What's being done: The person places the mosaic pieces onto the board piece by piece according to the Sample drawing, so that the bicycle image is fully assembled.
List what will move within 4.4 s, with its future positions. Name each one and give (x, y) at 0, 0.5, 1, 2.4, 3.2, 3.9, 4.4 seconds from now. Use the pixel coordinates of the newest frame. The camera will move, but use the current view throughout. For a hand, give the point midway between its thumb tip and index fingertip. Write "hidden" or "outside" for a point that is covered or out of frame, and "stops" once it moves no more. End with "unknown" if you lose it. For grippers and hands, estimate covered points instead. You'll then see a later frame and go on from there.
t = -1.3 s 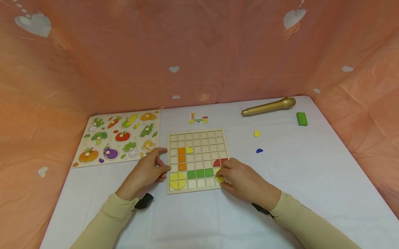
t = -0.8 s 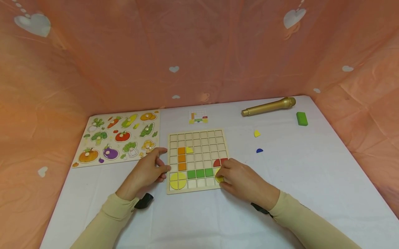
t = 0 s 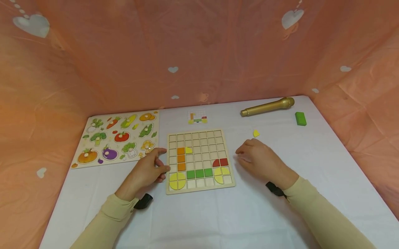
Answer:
yellow quarter-circle mosaic piece: (256, 133) (256, 133) (255, 134) (232, 165) (227, 179) stops
right hand: (236, 157) (256, 141) (253, 137) (227, 167) (223, 181) (224, 180) (226, 178)

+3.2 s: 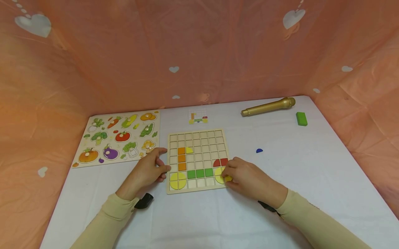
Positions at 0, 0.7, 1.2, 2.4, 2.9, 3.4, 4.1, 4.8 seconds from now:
blue semicircle mosaic piece: (259, 151) (259, 151) (259, 151) (259, 150) (253, 149) (244, 151) (209, 174) (199, 180)
right hand: (224, 181) (225, 180) (226, 178) (259, 156) (249, 153) (240, 153) (206, 177) (197, 183)

